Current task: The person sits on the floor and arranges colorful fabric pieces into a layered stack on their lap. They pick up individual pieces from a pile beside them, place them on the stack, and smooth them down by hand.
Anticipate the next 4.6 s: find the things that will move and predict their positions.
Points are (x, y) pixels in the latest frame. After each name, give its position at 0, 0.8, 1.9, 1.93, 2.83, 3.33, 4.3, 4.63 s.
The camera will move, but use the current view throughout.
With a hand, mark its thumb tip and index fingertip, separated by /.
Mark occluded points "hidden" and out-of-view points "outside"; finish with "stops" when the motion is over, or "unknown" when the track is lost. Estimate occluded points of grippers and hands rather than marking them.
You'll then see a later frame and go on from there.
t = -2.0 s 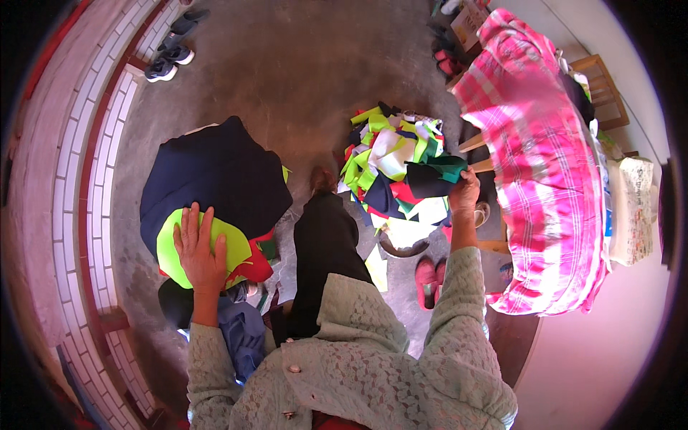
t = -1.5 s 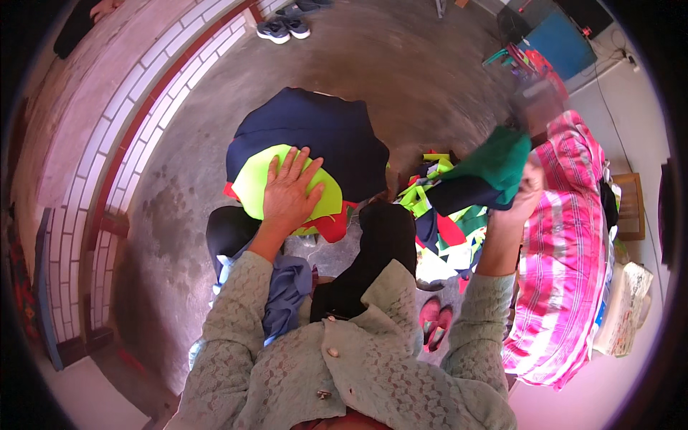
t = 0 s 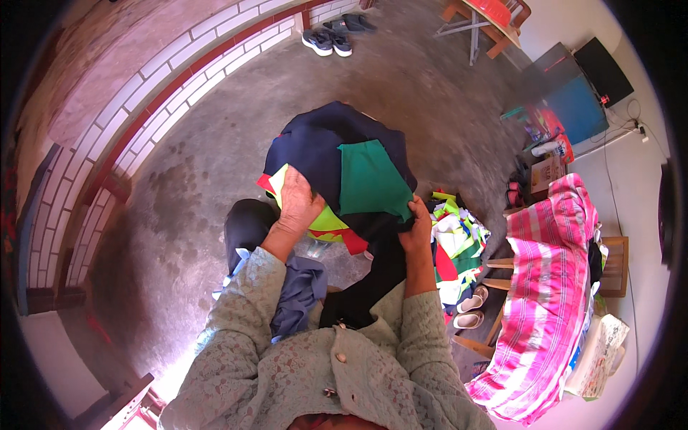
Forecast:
dark green fabric piece: (372, 180) (368, 180) (391, 106) (383, 115) (366, 137) stops
large navy fabric piece: (320, 172) (342, 180) stops
left hand: (317, 191)/(312, 156) (332, 187)/(327, 160) (327, 186)/(327, 165) (327, 186)/(328, 165) (324, 185)/(325, 165) (318, 183)/(322, 163) (309, 182)/(313, 162) (312, 182)/(310, 163)
right hand: (411, 203)/(406, 195) (408, 198)/(411, 195) (422, 119)/(422, 117) (413, 125)/(413, 124) (383, 145)/(401, 125) (340, 165)/(352, 141) (403, 289)/(399, 289) (414, 275)/(424, 273)

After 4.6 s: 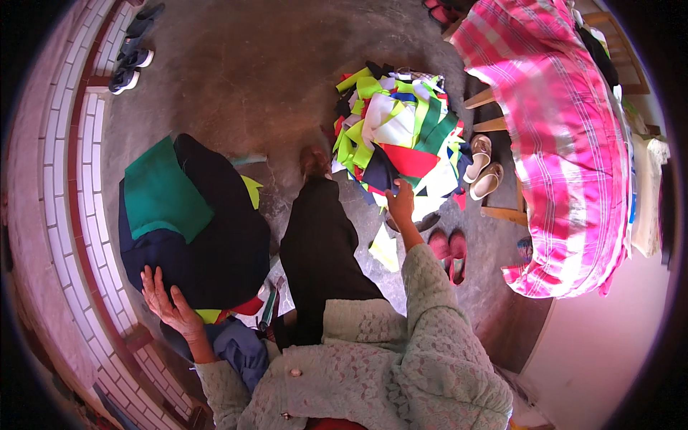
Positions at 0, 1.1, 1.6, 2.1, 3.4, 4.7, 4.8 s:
navy fabric piece: (378, 171) (444, 141) (454, 136) (470, 93) (148, 269) (151, 282) (151, 285)
black fabric piece: hidden (439, 170) (435, 165) (432, 115) (193, 243) (215, 249) (218, 249)
gray triangular fabric piece: hidden hidden hidden hidden (169, 226) (181, 222) (183, 220)
left hand: (172, 286)/(157, 268) (172, 286)/(158, 267) (173, 281)/(160, 264) (176, 280)/(161, 264) (150, 285)/(135, 276) (152, 292)/(142, 295) (147, 303)/(130, 318)
right hand: (386, 193)/(396, 182) (451, 148)/(450, 154) (469, 132)/(471, 135) (495, 99)/(482, 87) (201, 250)/(199, 229) (183, 221)/(166, 215) (185, 218)/(171, 214)

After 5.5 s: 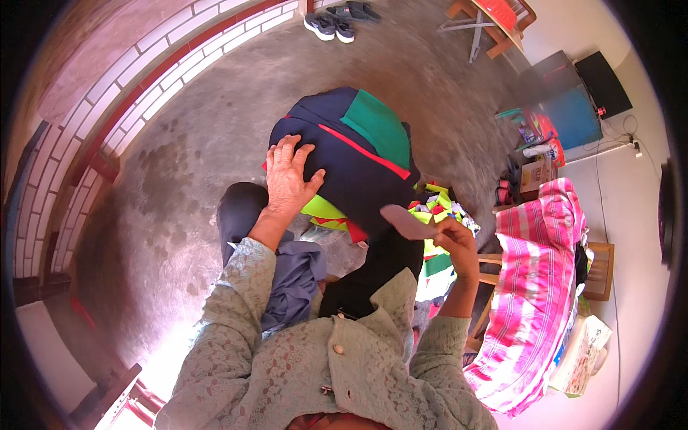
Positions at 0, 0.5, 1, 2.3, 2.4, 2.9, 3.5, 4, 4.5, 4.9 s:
gray triangular fabric piece: (407, 223) (450, 187) (347, 140) (356, 146) stops
neon yellow triangular fabric piece: hidden hidden hidden hidden hidden (438, 237) (438, 237) (453, 250) (503, 223) (493, 122)
white fabric piece: hidden hidden hidden hidden hidden hidden hidden (437, 254) (485, 227) (528, 109)
long neon yellow fabric piece: hidden hidden hidden hidden hidden hidden hidden (453, 255) (506, 229) (530, 143)
left hand: (319, 172)/(312, 147) (326, 177)/(320, 148) (326, 180)/(320, 150) (326, 179)/(331, 153) (325, 179)/(330, 153) (323, 179)/(323, 152) unknown
right hand: (435, 237)/(437, 233) (464, 183)/(463, 177) (364, 133)/(370, 127) (403, 183)/(414, 165) (441, 204)/(443, 195) (426, 265)/(422, 264) (432, 246)/(430, 250) (458, 258)/(456, 258) (515, 230)/(512, 224) (460, 152)/(472, 137)

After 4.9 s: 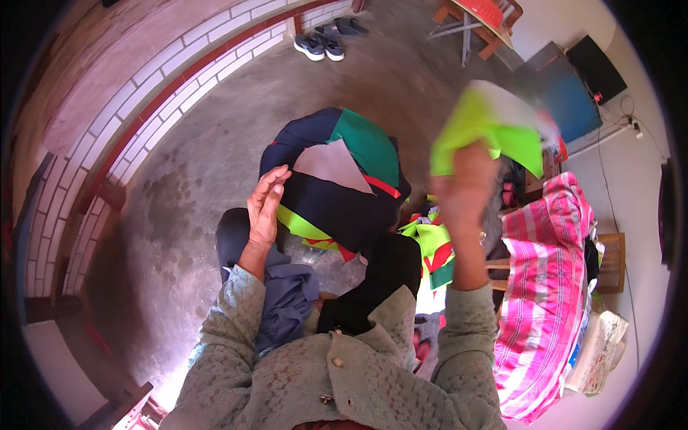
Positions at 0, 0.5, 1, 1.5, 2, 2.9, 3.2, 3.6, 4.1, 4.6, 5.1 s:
neon yellow triangular fabric piece: (473, 127) (293, 161) (293, 165) (306, 193) (323, 188) (298, 186) (301, 185) (293, 174) (318, 138) (308, 142) (296, 134)
white fabric piece: (507, 107) (348, 160) (349, 164) (383, 185) (424, 225) (392, 262) stops
long neon yellow fabric piece: (514, 143) (349, 180) (323, 186) (361, 152) (467, 213) (420, 253) stops
left hand: (279, 185)/(287, 169) (267, 171)/(268, 165) (282, 175)/(273, 164) (278, 173)/(273, 165) (293, 187)/(280, 171) (269, 180)/(257, 167) (281, 196)/(272, 188) (272, 160)/(272, 154) (300, 108)/(299, 105) (286, 133)/(289, 108) (303, 163)/(305, 143)
right hand: (441, 162)/(452, 146) (335, 224)/(338, 202) (321, 209)/(326, 187) (416, 145)/(407, 147) (467, 209)/(453, 205) (415, 250)/(418, 247) stops

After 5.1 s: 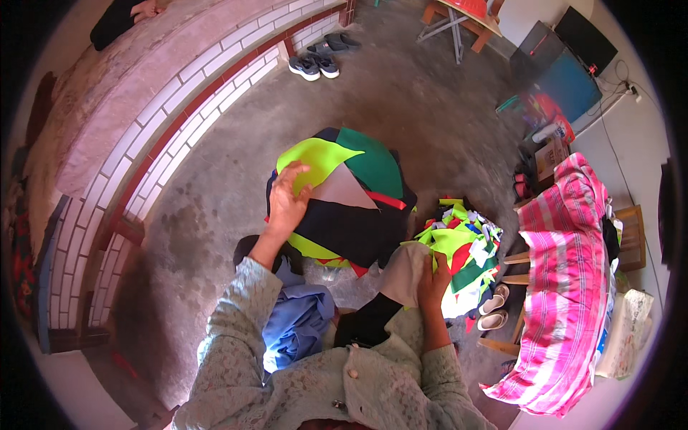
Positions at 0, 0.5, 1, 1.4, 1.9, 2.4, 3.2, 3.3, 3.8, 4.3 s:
white fabric piece: (405, 273) (379, 273) (302, 213) (307, 212) (302, 200) (336, 168) (346, 106) (333, 94) (355, 175) (343, 177)
long neon yellow fabric piece: (434, 261) (439, 228) (380, 217) (374, 218) (379, 218) (360, 218) (358, 209) (358, 210) (363, 220) (363, 220)
left hand: (307, 186)/(306, 167) (321, 217)/(342, 217) (283, 189)/(328, 189) (287, 189)/(329, 192) (283, 189)/(328, 189) (297, 190)/(328, 181) (303, 193)/(334, 188) (304, 194)/(336, 192) stops
right hand: (429, 257)/(430, 254) (429, 225)/(426, 225) (372, 193)/(371, 190) (384, 204)/(396, 181) (326, 242)/(322, 210) (418, 154)/(397, 152) (414, 86)/(393, 86) (410, 72)/(389, 73) (409, 173)/(407, 170) (403, 177)/(404, 149)

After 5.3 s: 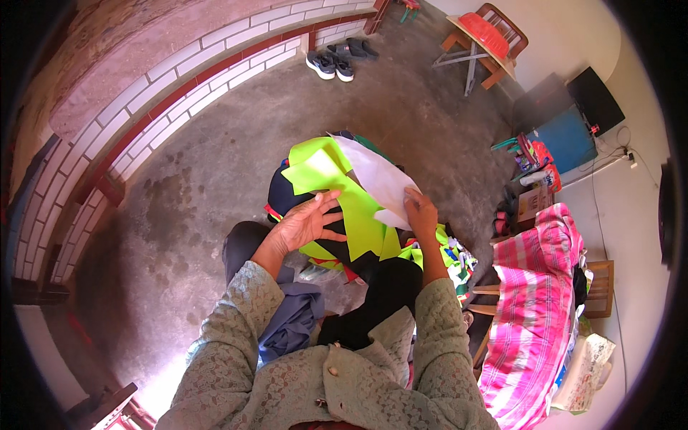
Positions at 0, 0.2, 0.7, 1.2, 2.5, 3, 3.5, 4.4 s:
long neon yellow fabric piece: (363, 224) (363, 222) (362, 222) (358, 217) (397, 217) (360, 197) (353, 195) (368, 197)
left hand: (320, 193)/(343, 195) (320, 193)/(343, 194) (320, 194)/(344, 193) (316, 190)/(342, 192) (328, 186)/(335, 169) (281, 179)/(284, 174) (272, 187)/(263, 172) (325, 214)/(334, 194)
right hand: (407, 204)/(408, 192) (403, 195)/(411, 178) (382, 190)/(383, 175) (354, 256)/(370, 223) (430, 211)/(425, 214) (347, 242)/(358, 225) (349, 227)/(360, 203) (344, 231)/(358, 207)

